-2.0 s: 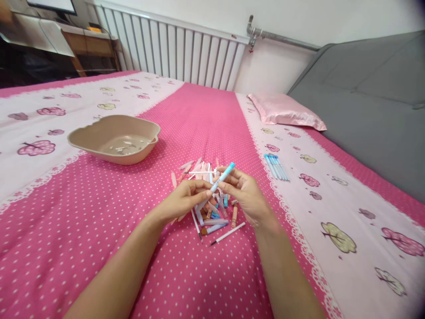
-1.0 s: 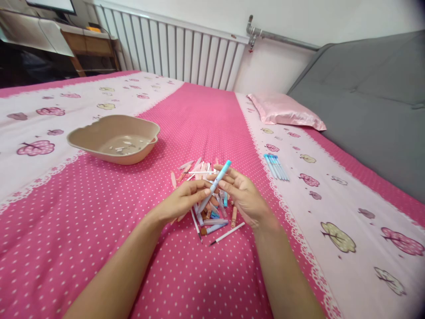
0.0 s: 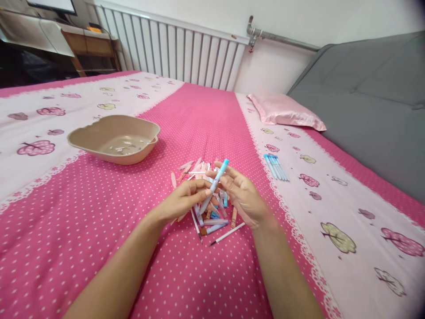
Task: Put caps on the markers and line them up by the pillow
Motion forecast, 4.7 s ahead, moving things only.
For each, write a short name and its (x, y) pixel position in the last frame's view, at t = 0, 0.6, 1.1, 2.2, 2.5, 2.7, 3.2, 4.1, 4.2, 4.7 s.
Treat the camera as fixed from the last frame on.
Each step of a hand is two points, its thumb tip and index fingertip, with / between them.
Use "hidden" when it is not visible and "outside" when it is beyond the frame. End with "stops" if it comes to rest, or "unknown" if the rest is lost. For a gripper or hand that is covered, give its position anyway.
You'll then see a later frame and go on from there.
blue and white marker: (214, 184) (215, 183) (214, 185) (216, 184) (217, 183) (215, 183) (197, 166) stops
small blue marker cap: hidden hidden hidden hidden hidden hidden hidden (220, 192) (223, 191) (235, 188)
left hand: (214, 193)/(218, 195) (216, 196)/(215, 197) (213, 193)/(218, 198) (219, 201)/(209, 201) (218, 198)/(206, 197) (214, 190)/(204, 193) (199, 175)/(196, 175) (203, 178)/(199, 177) stops
right hand: (219, 177)/(215, 165) (213, 186)/(214, 172) (219, 183)/(214, 165) (215, 190)/(213, 174) (213, 191)/(213, 174) (211, 187)/(212, 171) (222, 199)/(216, 197) (223, 195)/(219, 191) (226, 194)/(222, 190) (243, 189)/(237, 186)

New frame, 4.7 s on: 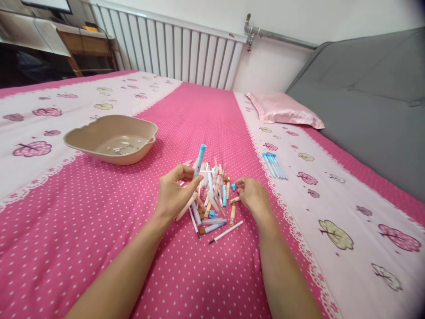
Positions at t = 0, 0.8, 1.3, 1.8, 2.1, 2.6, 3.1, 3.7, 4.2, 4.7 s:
blue and white marker: (198, 165) (206, 174) (213, 181) (214, 180) (214, 181) (214, 181) (207, 169) (193, 171) (194, 174) (191, 180)
small blue marker cap: (234, 187) (237, 172) (238, 164) (236, 164) (232, 165) (230, 165) (216, 149) (182, 143) (178, 149) (173, 159)
left hand: (202, 177)/(197, 177) (206, 184)/(203, 184) (208, 190)/(207, 190) (209, 192)/(207, 191) (210, 191)/(208, 192) (210, 191)/(208, 192) (208, 184)/(205, 181) (209, 182)/(197, 176) (189, 163)/(182, 157) (173, 156)/(172, 154)
right hand: (241, 188)/(236, 184) (235, 174)/(234, 169) (237, 165)/(240, 158) (234, 165)/(236, 159) (232, 167)/(233, 161) (230, 168)/(231, 160) (224, 172)/(226, 162) (199, 197)/(204, 189) (203, 195)/(206, 190) (202, 199)/(203, 194)

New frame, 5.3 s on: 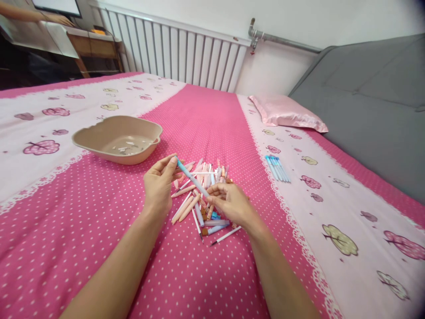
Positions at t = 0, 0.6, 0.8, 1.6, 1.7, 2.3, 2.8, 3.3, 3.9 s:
blue and white marker: (195, 182) (196, 181) (196, 181) (198, 177) (198, 178) (197, 179) (200, 173) (197, 173) (202, 172)
small blue marker cap: (178, 160) (178, 162) (179, 161) (179, 156) (179, 156) (178, 158) (184, 149) (183, 150) (189, 149)
left hand: (179, 158)/(177, 156) (180, 158)/(177, 157) (180, 158)/(177, 156) (174, 155)/(177, 155) (176, 156)/(178, 157) (178, 157)/(177, 159) (195, 167)/(196, 167) (201, 172)/(199, 172) (204, 172)/(201, 172)
right hand: (208, 200)/(205, 196) (208, 199)/(206, 195) (209, 199)/(207, 195) (211, 197)/(209, 193) (211, 197)/(209, 193) (209, 198)/(208, 193) (211, 194)/(211, 190) (206, 195)/(208, 187) (209, 191)/(210, 187)

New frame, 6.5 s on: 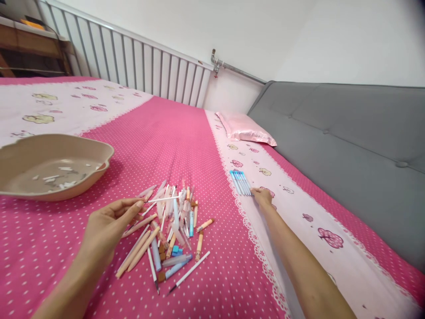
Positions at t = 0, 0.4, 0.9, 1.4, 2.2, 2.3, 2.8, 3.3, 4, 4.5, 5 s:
right hand: (251, 189)/(251, 190) (255, 192)/(254, 193) (290, 294)/(293, 270) (289, 313)/(299, 288) (283, 303)/(295, 280) (283, 302)/(294, 280) (283, 304)/(292, 281) (285, 307)/(294, 282) (290, 315)/(298, 288) unknown

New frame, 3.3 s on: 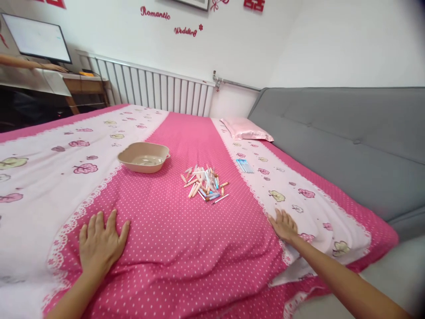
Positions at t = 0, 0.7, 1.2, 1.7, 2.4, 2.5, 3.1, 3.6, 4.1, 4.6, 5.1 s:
left hand: (127, 224)/(113, 210) (127, 221)/(111, 212) (215, 170)/(218, 192) (225, 161)/(224, 194) (175, 198)/(165, 190) stops
right hand: (270, 215)/(277, 209) (271, 215)/(278, 209) (254, 173)/(237, 184) (247, 165)/(233, 194) (231, 192)/(238, 188) stops

